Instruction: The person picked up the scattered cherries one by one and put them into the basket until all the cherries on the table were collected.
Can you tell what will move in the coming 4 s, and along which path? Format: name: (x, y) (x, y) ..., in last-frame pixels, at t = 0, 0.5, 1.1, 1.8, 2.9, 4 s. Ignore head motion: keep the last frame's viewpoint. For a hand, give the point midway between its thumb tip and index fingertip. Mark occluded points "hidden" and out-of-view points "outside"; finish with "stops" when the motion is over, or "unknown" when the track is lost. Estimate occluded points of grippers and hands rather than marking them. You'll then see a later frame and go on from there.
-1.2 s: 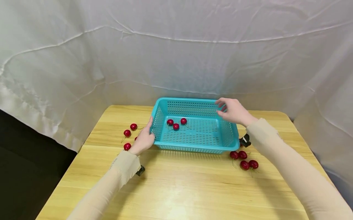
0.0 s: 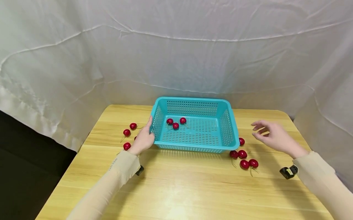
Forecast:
red cherry: (253, 163) (253, 163) (253, 163) (252, 162) (256, 161) (260, 157)
right hand: (253, 131) (250, 151) (248, 161) (248, 163) (252, 165) (257, 161)

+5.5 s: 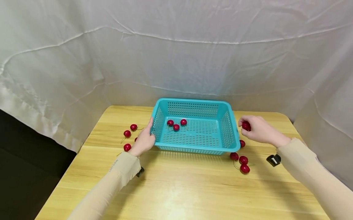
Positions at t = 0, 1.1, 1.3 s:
red cherry: (246, 126) (212, 111) (206, 109)
right hand: (242, 128) (210, 114) (204, 113)

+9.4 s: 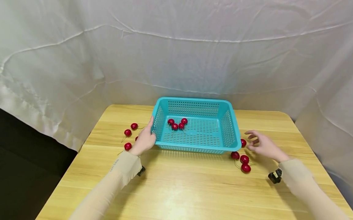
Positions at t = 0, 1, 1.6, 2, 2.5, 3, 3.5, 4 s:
red cherry: (243, 143) (246, 144) (252, 146) (256, 143) (260, 135) (259, 124) (244, 114) (225, 108)
right hand: (246, 140) (241, 147) (248, 150) (251, 148) (255, 138) (252, 127) (238, 119) (219, 112)

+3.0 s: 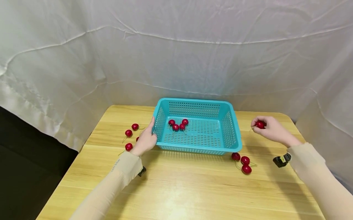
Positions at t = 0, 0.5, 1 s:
red cherry: (260, 125) (245, 115) (226, 109)
right hand: (253, 128) (238, 120) (220, 113)

